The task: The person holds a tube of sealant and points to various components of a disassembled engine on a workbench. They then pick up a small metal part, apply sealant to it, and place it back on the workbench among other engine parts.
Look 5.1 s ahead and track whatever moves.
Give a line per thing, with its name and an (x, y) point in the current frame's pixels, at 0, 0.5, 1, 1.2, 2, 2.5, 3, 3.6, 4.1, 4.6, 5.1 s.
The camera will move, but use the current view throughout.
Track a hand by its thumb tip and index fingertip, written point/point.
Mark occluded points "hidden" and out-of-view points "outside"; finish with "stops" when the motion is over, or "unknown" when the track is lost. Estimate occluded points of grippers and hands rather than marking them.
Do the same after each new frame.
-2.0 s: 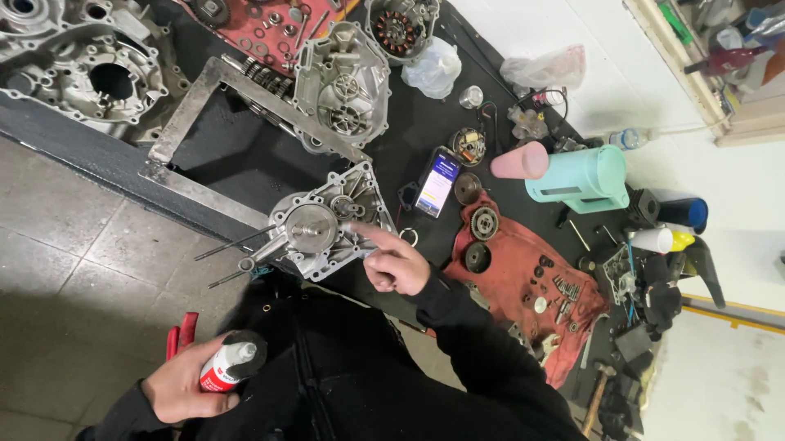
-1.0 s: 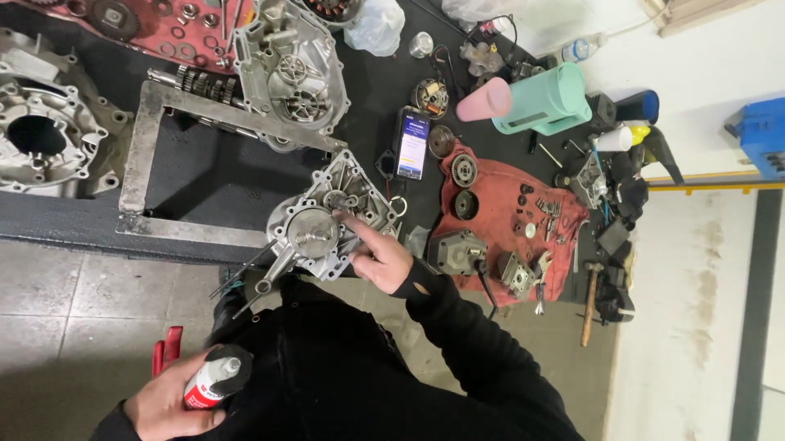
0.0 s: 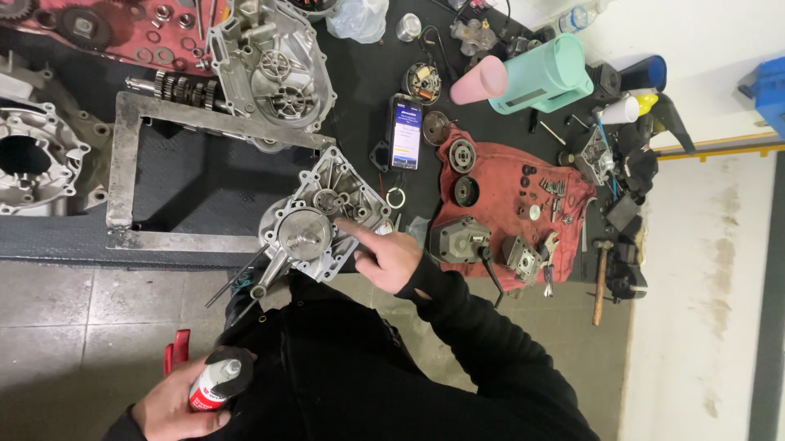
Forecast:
red and white sealant tube: (220, 381) (216, 379) (217, 379) (216, 378) (220, 379) (243, 396) (277, 399) (271, 392) (245, 385) (241, 380) (233, 385)
left hand: (221, 421)/(245, 359) (222, 419)/(247, 357) (221, 418)/(246, 358) (221, 416)/(246, 356) (224, 416)/(249, 357) (258, 426)/(253, 369) (298, 424)/(282, 373) (292, 420)/(284, 362) (264, 413)/(254, 359) (251, 403)/(243, 347) (241, 402)/(248, 357)
right hand: (361, 260)/(339, 217) (362, 246)/(333, 217) (358, 256)/(334, 219) (360, 263)/(338, 217) (365, 250)/(343, 217) (360, 180)/(327, 183) (365, 184)/(332, 200) (348, 192)/(337, 203) (338, 185)/(336, 190) (333, 199)/(342, 190) (393, 151)/(346, 135)

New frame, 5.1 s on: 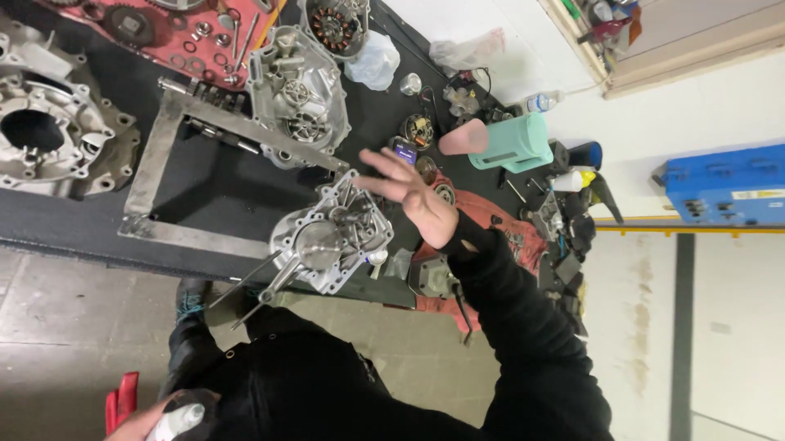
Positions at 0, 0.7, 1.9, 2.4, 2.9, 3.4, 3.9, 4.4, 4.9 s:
red and white sealant tube: (180, 419) outside outside outside outside outside outside outside outside
left hand: (187, 439)/(202, 388) outside/(220, 424) outside/(238, 420) outside/(243, 424) outside/(243, 426) outside/(240, 423) outside/(239, 420) outside/(246, 419) outside/(244, 424)
right hand: (407, 197)/(360, 177) (356, 228)/(307, 220) (303, 219)/(273, 247) (315, 275)/(272, 267) (315, 240)/(287, 234) (320, 241)/(289, 236) (332, 241)/(303, 233) (324, 248)/(297, 240) (309, 264)/(283, 258)

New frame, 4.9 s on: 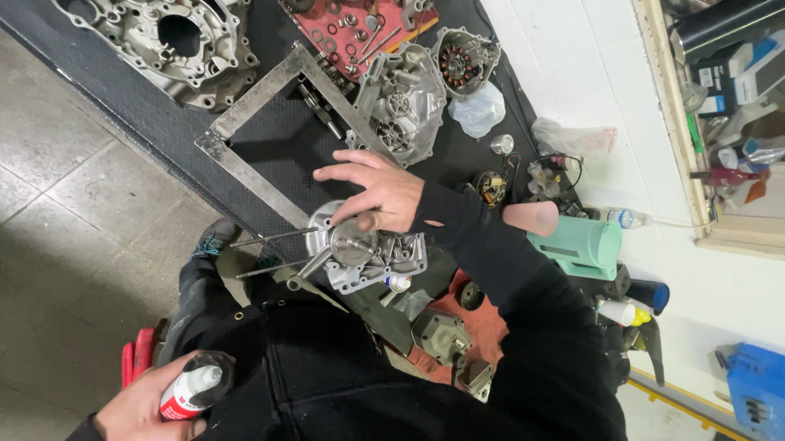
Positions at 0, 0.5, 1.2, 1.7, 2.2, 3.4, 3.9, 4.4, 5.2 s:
right hand: (364, 236)/(339, 222) (377, 228)/(352, 210) (365, 187)/(343, 220) (345, 231)/(349, 221) (360, 227)/(346, 198) (392, 216)/(370, 206) (392, 201)/(367, 205) (399, 243)/(378, 206) (361, 262)/(331, 229)

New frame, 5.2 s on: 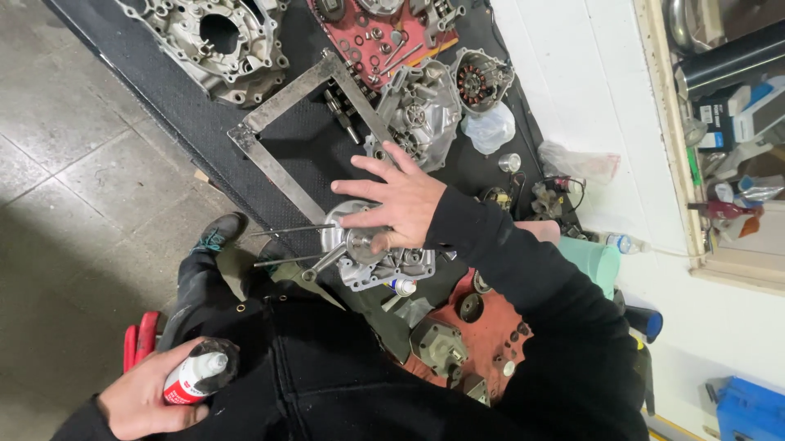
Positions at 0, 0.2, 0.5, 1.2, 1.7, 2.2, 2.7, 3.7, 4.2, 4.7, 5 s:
red and white sealant tube: (200, 372) (199, 375) (205, 369) (211, 325) (203, 316) (208, 304) (202, 287) (112, 191) (111, 178) stops
left hand: (201, 415)/(229, 352) (201, 416)/(229, 353) (207, 411)/(233, 349) (210, 367)/(231, 320) (198, 356)/(219, 308) (194, 346)/(218, 303) (181, 327)/(227, 285) (67, 204)/(154, 214) (65, 198)/(156, 208) (66, 189)/(158, 202) (67, 186)/(159, 201)
right hand: (372, 257)/(345, 224) (372, 250)/(345, 215) (373, 244)/(345, 211) (284, 326)/(241, 314) (272, 316)/(221, 298) (279, 313)/(235, 295) (330, 303)/(309, 284) (374, 295)/(413, 259) (370, 297)/(408, 267) (368, 290)/(407, 269) (372, 281)/(410, 262)

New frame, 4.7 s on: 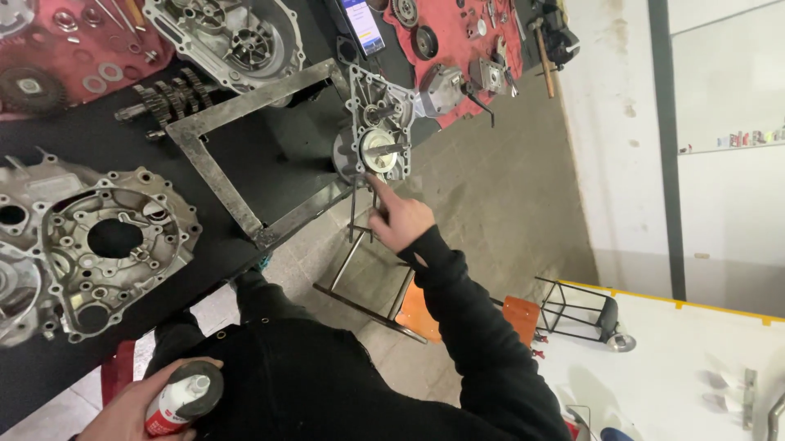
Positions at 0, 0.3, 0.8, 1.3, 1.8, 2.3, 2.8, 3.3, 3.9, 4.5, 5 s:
red and white sealant tube: (183, 398) (183, 400) (178, 398) (178, 397) (174, 399) (170, 396) (164, 392) (164, 390) (151, 392) (144, 389) (118, 385)
left hand: (193, 436)/(218, 363) (191, 437)/(217, 363) (188, 437)/(216, 363) (186, 435)/(216, 362) (182, 435)/(210, 361) (179, 429)/(205, 358) (169, 423)/(185, 352) (171, 422)/(195, 353) (148, 414)/(177, 363) (154, 413)/(180, 355) (136, 379)/(157, 358)
right hand: (373, 213)/(369, 167) (367, 207)/(364, 162) (362, 210)/(360, 169) (356, 211)/(359, 163) (345, 187)/(359, 143) (336, 189)/(353, 140) (332, 154)/(368, 117) (329, 181)/(356, 135) (332, 222)/(353, 174) (330, 220)/(348, 171) (322, 216)/(342, 166)

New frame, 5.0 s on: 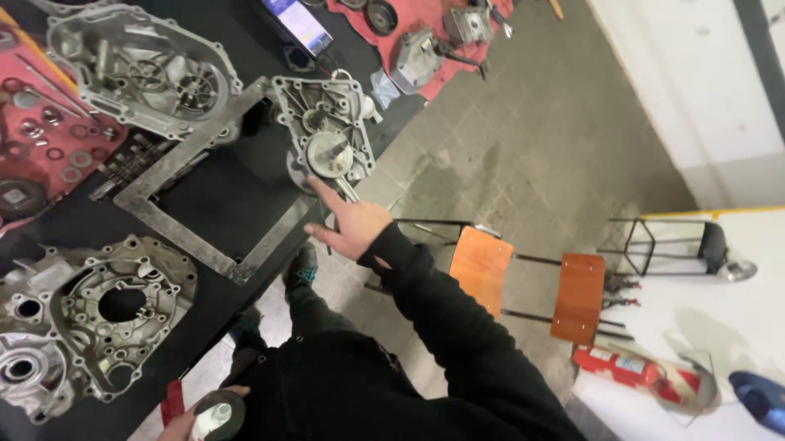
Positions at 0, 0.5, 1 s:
right hand: (309, 235)/(313, 178) (344, 235)/(346, 190) (347, 223)/(352, 179)

